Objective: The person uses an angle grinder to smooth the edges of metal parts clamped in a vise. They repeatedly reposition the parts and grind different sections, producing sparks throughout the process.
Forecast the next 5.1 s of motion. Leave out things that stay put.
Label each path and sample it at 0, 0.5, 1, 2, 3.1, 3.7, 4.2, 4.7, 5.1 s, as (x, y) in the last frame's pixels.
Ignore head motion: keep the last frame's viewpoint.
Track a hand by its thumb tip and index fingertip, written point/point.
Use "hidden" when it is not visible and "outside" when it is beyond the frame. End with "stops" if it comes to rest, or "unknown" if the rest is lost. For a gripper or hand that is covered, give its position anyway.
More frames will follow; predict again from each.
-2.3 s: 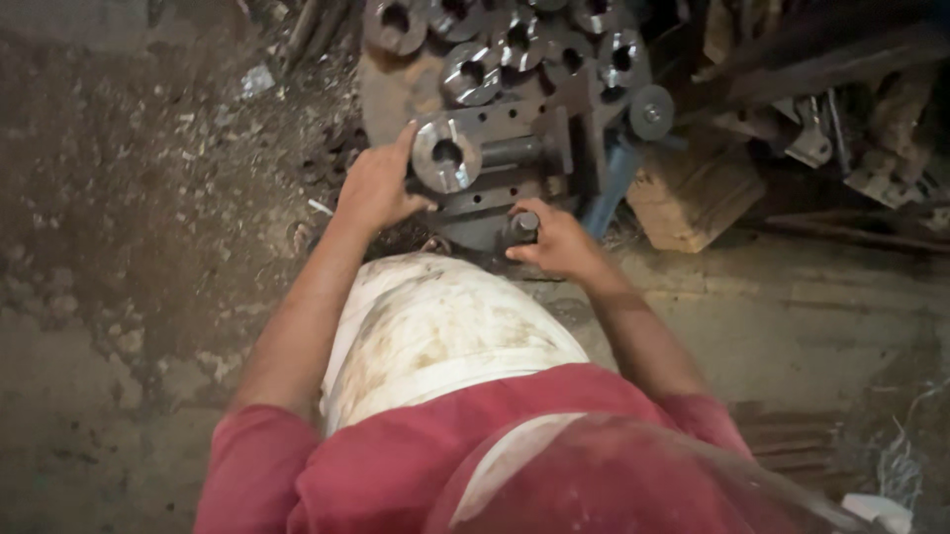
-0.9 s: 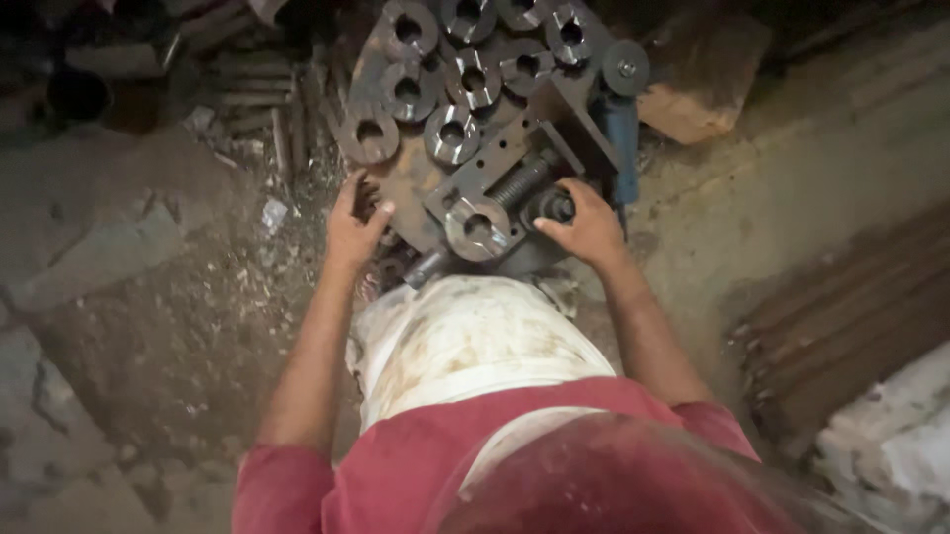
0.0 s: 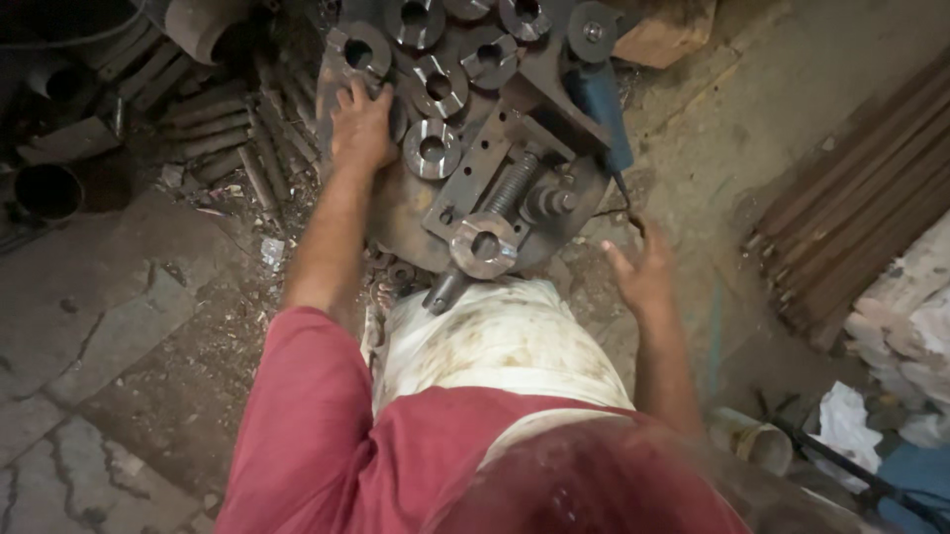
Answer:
stepped steel shaft: (551, 202) (551, 202) (551, 202) (523, 162) (351, 126) (357, 122) (368, 117) (370, 118) (379, 109)
shiny slotted steel ring: (484, 246) (484, 246) (440, 216) (378, 119) stops
dark slotted steel ring: (386, 119) (355, 182) (347, 318) (328, 361) (336, 388) (336, 376) (332, 383) (330, 369) (335, 327)
left hand: (393, 145)/(397, 61) (390, 211)/(351, 130) (379, 321)/(333, 285) (354, 349)/(311, 324) (354, 374)/(320, 356) (356, 362)/(309, 346) (354, 369)/(307, 354) (349, 354)/(316, 330) (367, 342)/(311, 294)
right hand: (602, 239)/(631, 205) (535, 254)/(548, 198) (458, 234)/(408, 175) (523, 176)/(531, 121) (338, 116)/(319, 76) (337, 116)/(330, 74) (350, 108)/(336, 64) (344, 109)/(322, 33) (445, 234)/(442, 208)

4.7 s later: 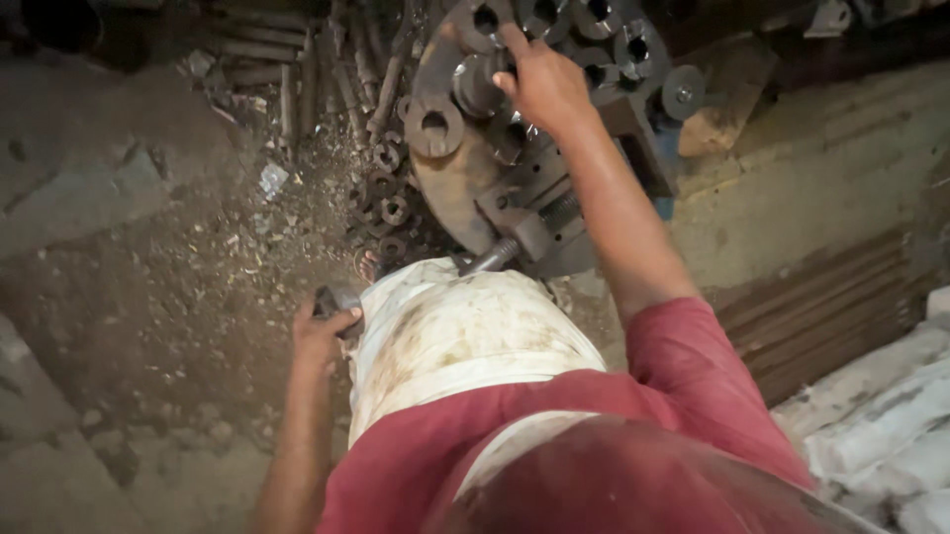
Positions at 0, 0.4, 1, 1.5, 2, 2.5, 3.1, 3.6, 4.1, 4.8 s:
stepped steel shaft: (484, 83) (492, 79) (492, 79) (492, 79) (492, 79) (492, 79) (501, 68) (497, 11) (527, 22) (525, 135)
dark slotted steel ring: (337, 309) (363, 268) (560, 262) (661, 318) (640, 367) (626, 323) (624, 325) (619, 338) stops
rusty steel ring: (484, 21) (484, 21) (484, 21) (484, 21) (474, 8) (438, 126) (441, 123) stops
left hand: (367, 299)/(334, 265) (389, 294)/(351, 227) (553, 303)/(607, 216) outside outside (450, 110)/(423, 81) (513, 105)/(500, 13) (529, 32)/outside (566, 34)/outside (528, 158)/(559, 110)
right hand: (478, 63)/outside (515, 216)/(513, 192) (570, 269)/(577, 243) (669, 316)/(667, 308) (653, 369)/(650, 369) (638, 320)/(640, 323) (633, 318)/(634, 312) (630, 332)/(628, 331) (637, 326)/(637, 323) (635, 338)/(635, 340)

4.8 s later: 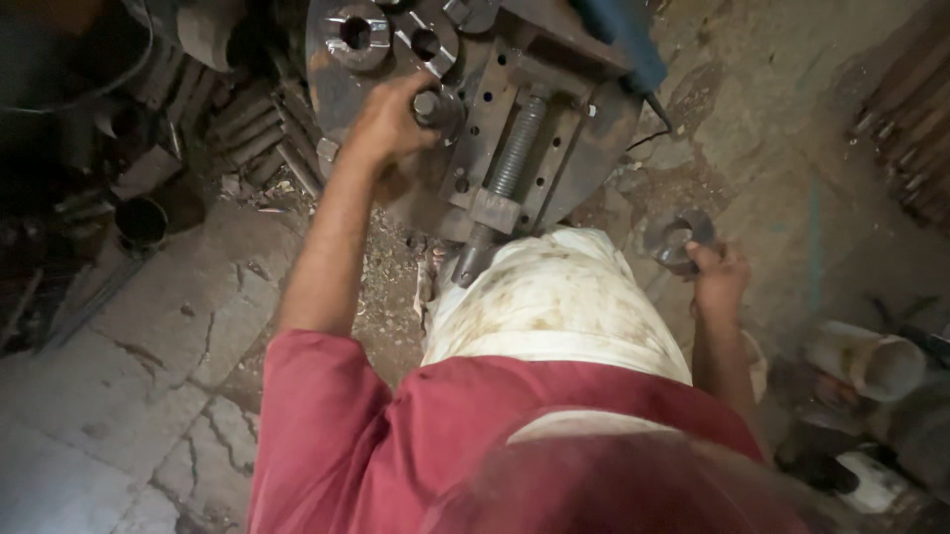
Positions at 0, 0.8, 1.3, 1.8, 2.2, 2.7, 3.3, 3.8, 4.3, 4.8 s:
dark slotted steel ring: (678, 237) (638, 100) (582, 129) (566, 157) (568, 146) (596, 85) (557, 22) (555, 13) (562, 22) (561, 26)
vise handle rod: hidden hidden hidden hidden hidden hidden hidden hidden (465, 271) (430, 248)
left hand: (450, 132)/(449, 61) (396, 180)/(351, 137) (362, 257)/(336, 234) (424, 476)/(436, 445) (454, 470)/(460, 448) (500, 372)/(484, 366) (545, 365)/(534, 362) (502, 321)/(484, 322) (432, 242)/(453, 223) (386, 242)/(397, 224)
right hand: (691, 231)/(695, 230) (644, 114)/(668, 73) (618, 127)/(606, 85) (618, 180)/(594, 124) (611, 164)/(601, 133) (609, 97)/(620, 43) (574, 55)/outside (560, 36)/outside (562, 45)/outside (562, 50)/outside

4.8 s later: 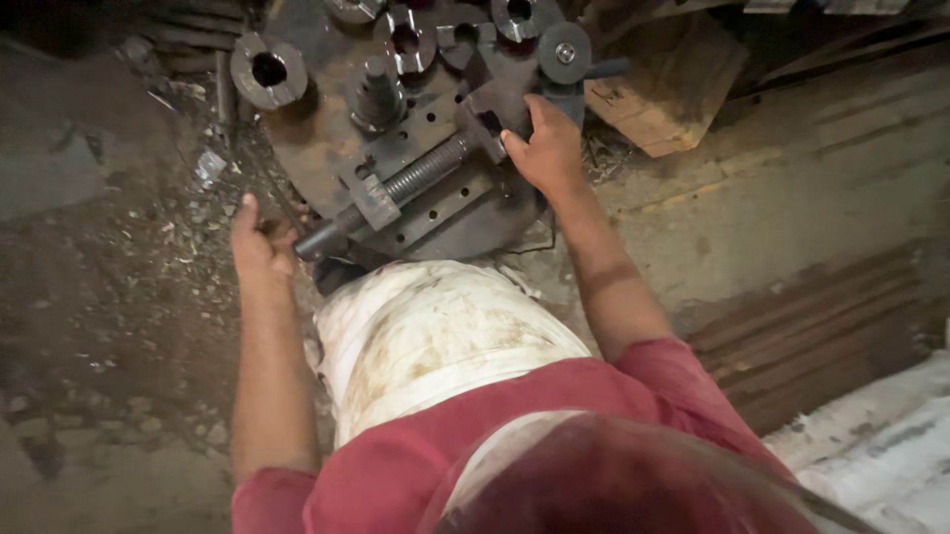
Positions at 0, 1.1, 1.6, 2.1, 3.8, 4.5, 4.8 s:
dark slotted steel ring: (502, 104) (505, 110) (506, 113) (503, 107) (542, 106) (562, 103) (529, 102)
vise handle rod: (285, 208) (339, 294) (357, 269) (283, 250) (313, 278) (352, 286) (318, 275)
left hand: (242, 169)/(269, 166) (426, 339)/(416, 349) (415, 314)/(404, 315) (310, 230)/(291, 219) (391, 308)/(368, 339) (434, 344)/(409, 365) (402, 363)/(374, 324)
right hand: (493, 121)/(520, 75) (485, 122)/(512, 72) (491, 118)/(520, 78) (477, 107)/(511, 50) (517, 102)/(556, 53) (550, 114)/(578, 64) (523, 112)/(560, 66)

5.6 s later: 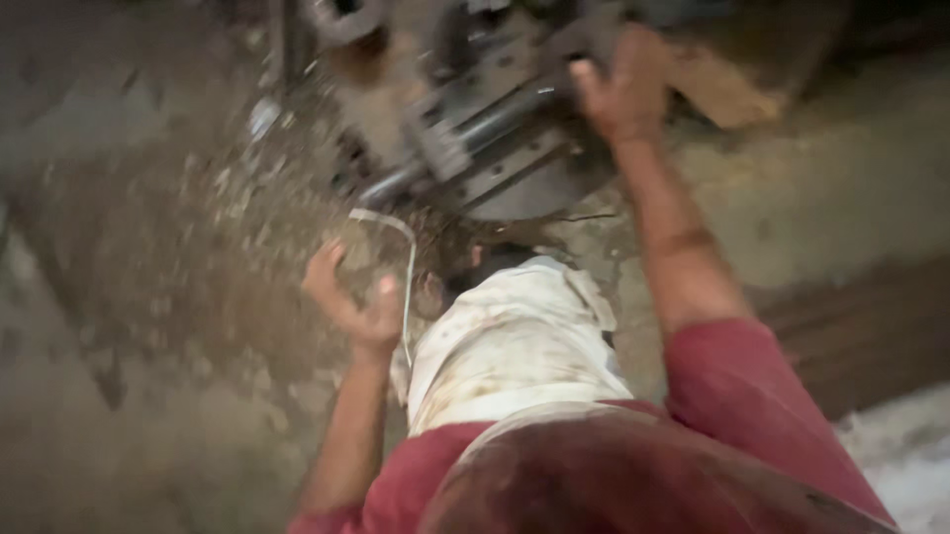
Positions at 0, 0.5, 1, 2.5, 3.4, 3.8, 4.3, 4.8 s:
blue angle grinder: (619, 148) (619, 148) (657, 54) (524, 230) (585, 166) (581, 168) (593, 158) (594, 162)
dark slotted steel ring: (594, 44) (613, 34) stops
left hand: (390, 273)/(338, 242) (340, 251)/(305, 219) (291, 215)/(270, 187) (440, 213)/(440, 194) (518, 141)/(532, 106) (530, 139)/(528, 111) (549, 131)/(541, 108) (540, 125)/(537, 98)
right hand: (556, 44)/outside (724, 17)/(710, 19) (617, 101)/(657, 85) (525, 310)/(537, 293) (553, 263)/(604, 248) (548, 270)/(596, 257) (557, 259)/(594, 242) (555, 262)/(609, 251)

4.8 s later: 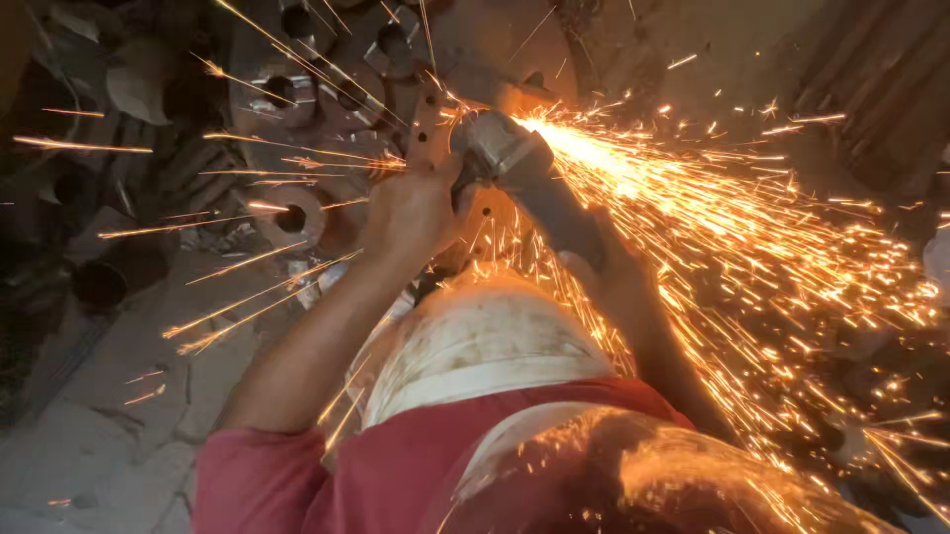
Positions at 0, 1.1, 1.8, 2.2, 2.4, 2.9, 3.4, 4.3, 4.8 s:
blue angle grinder: (531, 181) (524, 200) (530, 202) (520, 200) (530, 206) (581, 227) (542, 215) (511, 210) (515, 214)
left hand: (473, 190)/(454, 173) (473, 210)/(453, 190) (474, 214)/(460, 189) (468, 213)/(449, 196) (481, 217)/(466, 194) (530, 221)/(510, 197) (491, 218)/(474, 189) (461, 224)/(444, 196) (470, 223)/(452, 199)
right hand: (567, 259)/(602, 209) (552, 275)/(591, 223) (556, 279)/(595, 231) (550, 278)/(588, 228) (562, 281)/(588, 231) (591, 295)/(620, 245) (552, 277)/(581, 215) (530, 284)/(555, 220) (532, 285)/(557, 222)

